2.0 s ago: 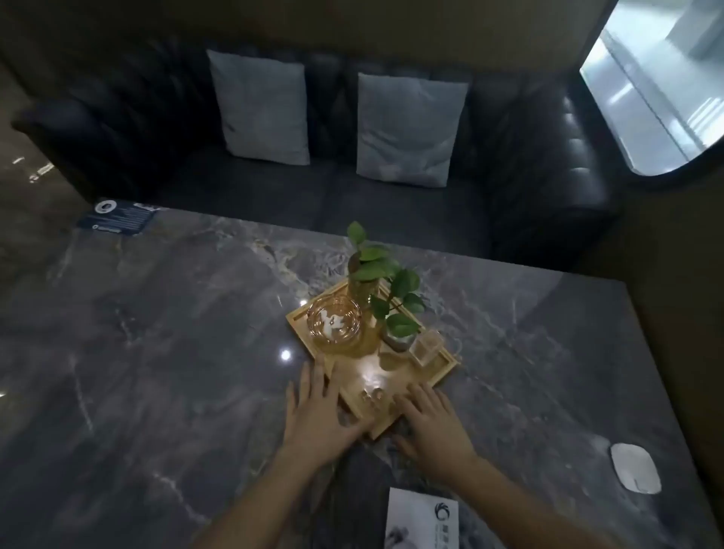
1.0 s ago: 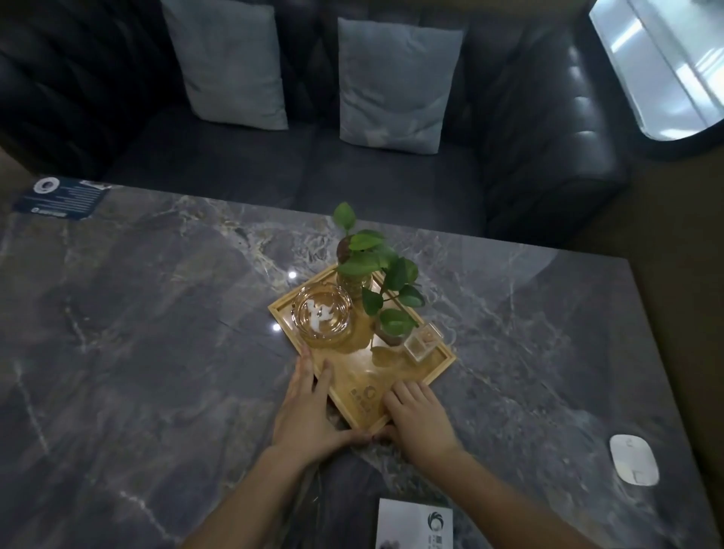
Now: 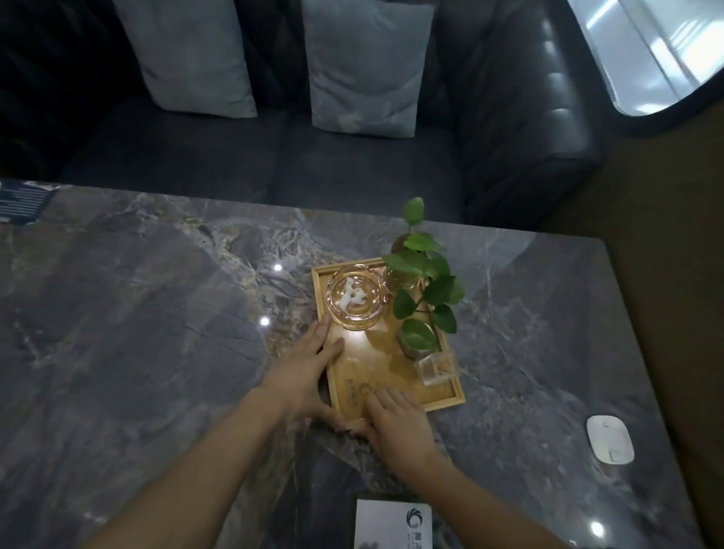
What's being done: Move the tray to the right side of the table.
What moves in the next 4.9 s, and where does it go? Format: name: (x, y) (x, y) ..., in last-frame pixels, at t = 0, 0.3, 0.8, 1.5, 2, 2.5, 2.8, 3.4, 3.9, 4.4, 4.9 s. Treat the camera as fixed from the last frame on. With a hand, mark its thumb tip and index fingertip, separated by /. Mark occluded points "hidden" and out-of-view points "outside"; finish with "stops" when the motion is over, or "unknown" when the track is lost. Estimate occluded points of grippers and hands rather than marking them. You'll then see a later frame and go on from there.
wooden tray with plant and glass ashtray: (386, 338) (392, 341) (391, 341) (391, 341) (394, 339) (423, 334) (444, 335) (499, 335) (539, 335) (558, 337) (563, 337)
left hand: (352, 423)/(342, 329) (351, 422)/(348, 329) (351, 420)/(346, 359) (366, 424)/(349, 370) (368, 420)/(351, 366) (389, 416)/(382, 363) (411, 415)/(398, 363) (468, 409)/(452, 360) (509, 407)/(496, 363) (527, 407)/(514, 359) (527, 408)/(515, 357)
right hand: (355, 436)/(369, 407) (354, 438)/(368, 402) (392, 426)/(389, 425) (457, 387)/(456, 385) (465, 391)/(460, 389) (489, 397)/(486, 392) (510, 401)/(500, 394) (563, 397)/(561, 391) (609, 405)/(599, 395) (622, 405)/(616, 397) (570, 427)/(565, 409)

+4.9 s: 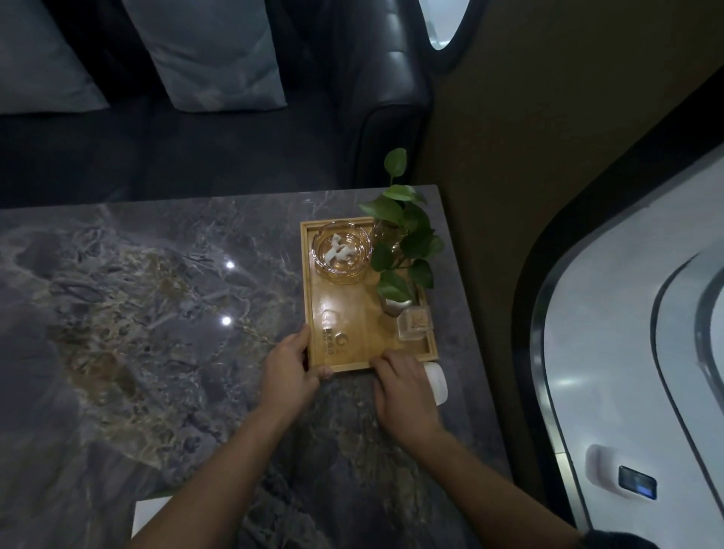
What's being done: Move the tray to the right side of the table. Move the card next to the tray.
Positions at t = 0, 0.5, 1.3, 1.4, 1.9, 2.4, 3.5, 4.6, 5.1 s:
wooden tray with plant and glass ashtray: (368, 293) (379, 291) (415, 287) (420, 287) (421, 288) stops
white printed card box: (147, 516) (147, 516) (147, 516) (147, 516) (147, 516) (147, 516) (147, 516) outside (240, 542)
left hand: (335, 371)/(322, 322) (349, 366)/(333, 320) (384, 359)/(363, 310) (389, 358)/(367, 310) (394, 358)/(374, 321) (385, 374)/(389, 348) (264, 524)/(225, 452) outside/(149, 489) outside/(216, 482)
right hand: (378, 381)/(373, 364) (395, 370)/(389, 364) (430, 368)/(423, 361) (436, 368)/(428, 360) (438, 366)/(430, 360) (424, 387)/(425, 356) (296, 500)/(297, 436) outside/(190, 492) outside/(243, 474)

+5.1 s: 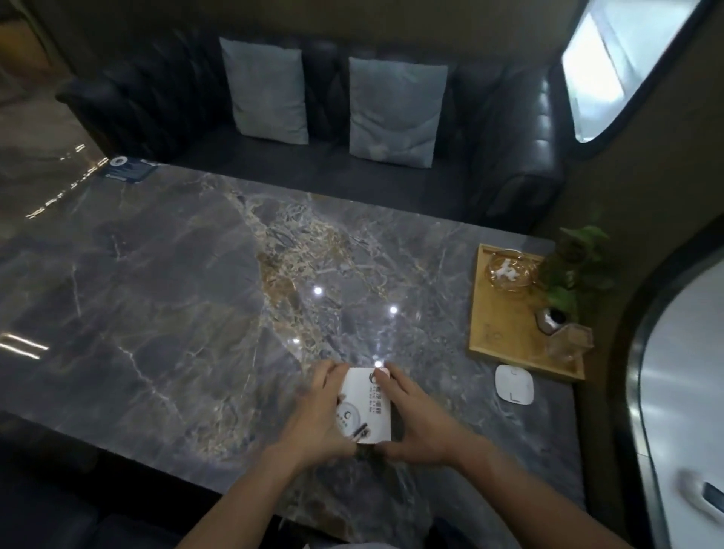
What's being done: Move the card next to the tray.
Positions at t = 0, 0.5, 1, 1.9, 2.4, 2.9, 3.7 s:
white printed card box: (363, 405) (424, 415) (475, 427) (535, 441) (544, 443) (557, 449) (570, 447)
left hand: (367, 446)/(354, 365) (425, 456)/(416, 372) (477, 470)/(475, 384) (538, 477)/(523, 402) (525, 461)/(537, 427) (537, 459)/(563, 418) (563, 445)/(571, 447)
right hand: (370, 446)/(378, 362) (433, 459)/(441, 373) (488, 472)/(498, 388) (538, 478)/(537, 442) (544, 484)/(544, 464) (550, 492)/(550, 463) (589, 464)/(589, 472)

